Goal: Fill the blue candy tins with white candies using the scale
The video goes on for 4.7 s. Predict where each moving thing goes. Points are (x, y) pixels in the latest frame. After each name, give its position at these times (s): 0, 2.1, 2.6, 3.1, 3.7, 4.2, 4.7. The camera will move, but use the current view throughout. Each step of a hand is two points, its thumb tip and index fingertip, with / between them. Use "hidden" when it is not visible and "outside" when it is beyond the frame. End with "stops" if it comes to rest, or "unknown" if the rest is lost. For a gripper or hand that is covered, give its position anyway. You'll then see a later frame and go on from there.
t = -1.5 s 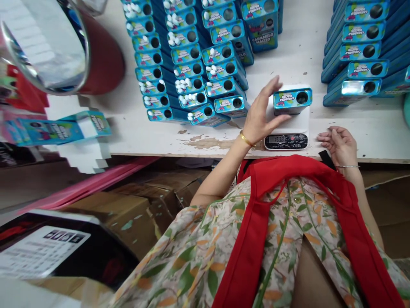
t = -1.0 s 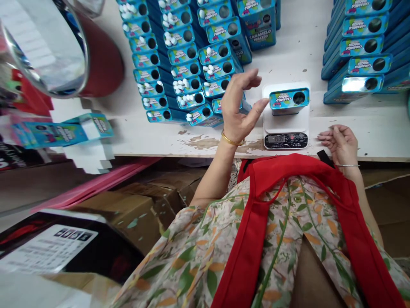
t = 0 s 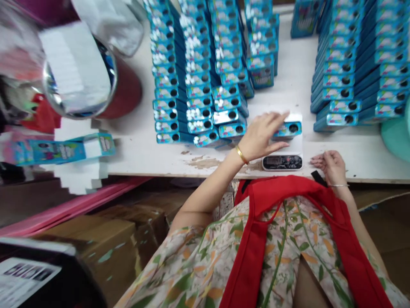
blue candy tin: (286, 131) (300, 36) stops
left hand: (290, 143)/(289, 116) (247, 135)/(248, 131) (250, 143)/(247, 143) (255, 147)/(253, 146) (255, 152)/(254, 152) (252, 156)/(251, 156) (256, 157)/(255, 157)

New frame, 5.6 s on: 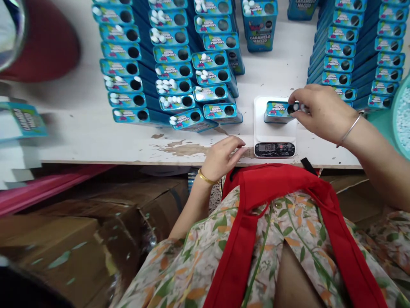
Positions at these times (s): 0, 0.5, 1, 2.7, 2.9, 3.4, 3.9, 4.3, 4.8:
small bunch of white candies: hidden hidden hidden hidden (400, 99) (334, 101) (294, 100) (313, 97) hidden
right hand: (293, 114)/(288, 110) (285, 107)/(297, 108) (302, 99)/(310, 100) (370, 102)/(370, 102) (387, 97)/(394, 101) (330, 100)/(334, 94) (287, 108)/(289, 102) (305, 81)/(306, 82) (308, 101)/(305, 105)

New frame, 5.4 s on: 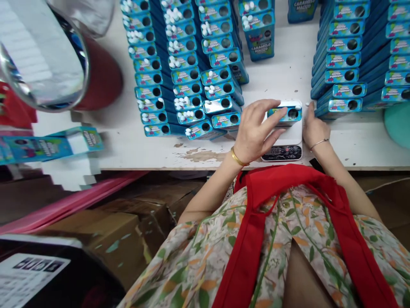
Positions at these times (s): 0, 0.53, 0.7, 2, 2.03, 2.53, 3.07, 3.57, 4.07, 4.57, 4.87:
left hand: (284, 131)/(287, 110) (299, 105)/(297, 107) (291, 104)/(290, 102) (285, 126)/(284, 109) (285, 127)/(284, 108) (265, 114)/(263, 92) (281, 128)/(281, 106) (236, 116)/(238, 103) (229, 128)/(235, 110) (254, 113)/(258, 103) (264, 101)/(272, 98)
right hand: (303, 121)/(311, 103) (299, 113)/(304, 104) (300, 107)/(302, 108) (324, 118)/(323, 122) (323, 119)/(323, 122) (326, 137)/(325, 132) (320, 129)/(314, 134) (319, 128)/(316, 131) (319, 117)/(316, 113) (323, 137)/(321, 139) (325, 138)/(322, 140)

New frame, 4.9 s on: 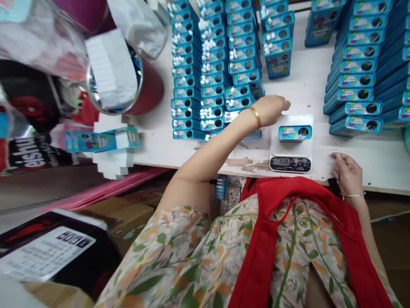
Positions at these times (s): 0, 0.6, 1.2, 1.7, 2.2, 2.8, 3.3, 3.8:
blue candy tin: (295, 133) (295, 133) (295, 133) (295, 133) (315, 61) (324, 38) stops
blue candy tin: (278, 60) (278, 60) (278, 60) (278, 60) (278, 60) (283, 51) (301, 122) (297, 133)
left hand: (278, 114)/(285, 112) (299, 123)/(301, 126) (266, 133)/(266, 130) (282, 134)/(283, 125) (305, 69)/(314, 54) (298, 56)/(292, 49) (301, 116)/(303, 113) (282, 140)/(277, 129)

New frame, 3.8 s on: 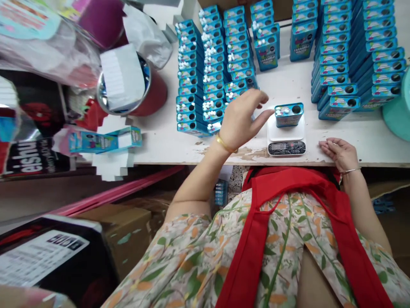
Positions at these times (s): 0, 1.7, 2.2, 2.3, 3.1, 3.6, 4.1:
small bunch of white candies: hidden hidden hidden hidden (337, 85) (300, 106) (301, 99)
left hand: (275, 113)/(270, 106) (290, 124)/(292, 98) (268, 121)/(272, 105) (267, 120)/(273, 104) (260, 126)/(261, 122) (257, 134)/(259, 131) (253, 132)/(256, 130)
right hand: (325, 138)/(328, 141) (366, 81)/(357, 87) (389, 109)/(389, 102) (395, 107)/(395, 103) (329, 90)/(332, 86) (300, 108)/(293, 108) (301, 101)/(302, 101)

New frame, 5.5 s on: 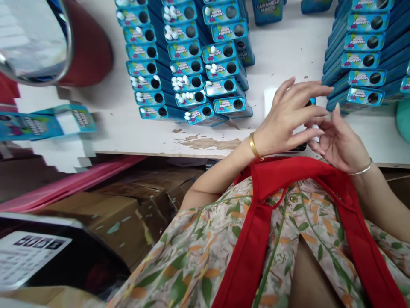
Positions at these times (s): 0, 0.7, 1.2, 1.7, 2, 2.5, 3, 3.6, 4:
blue candy tin: (309, 104) (309, 104) (309, 104) (297, 109) (321, 15) (319, 6) stops
blue candy tin: (268, 11) (268, 11) (268, 11) (268, 11) (268, 11) outside (304, 67) (295, 104) (295, 104)
left hand: (321, 123)/(322, 115) (290, 108)/(287, 73) (260, 84)/(262, 67) (299, 115)/(299, 90) (312, 22)/(325, 2) outside (306, 63)/(301, 68) (305, 96)/(299, 80) (198, 93)/(199, 92)
right hand: (323, 110)/(311, 125) (346, 134)/(343, 134) (352, 135)/(346, 138) (351, 138)/(344, 136) (358, 139)/(347, 138) (351, 137)/(340, 137) (339, 149)/(332, 147) (332, 157)/(329, 154) (325, 156)/(327, 157)

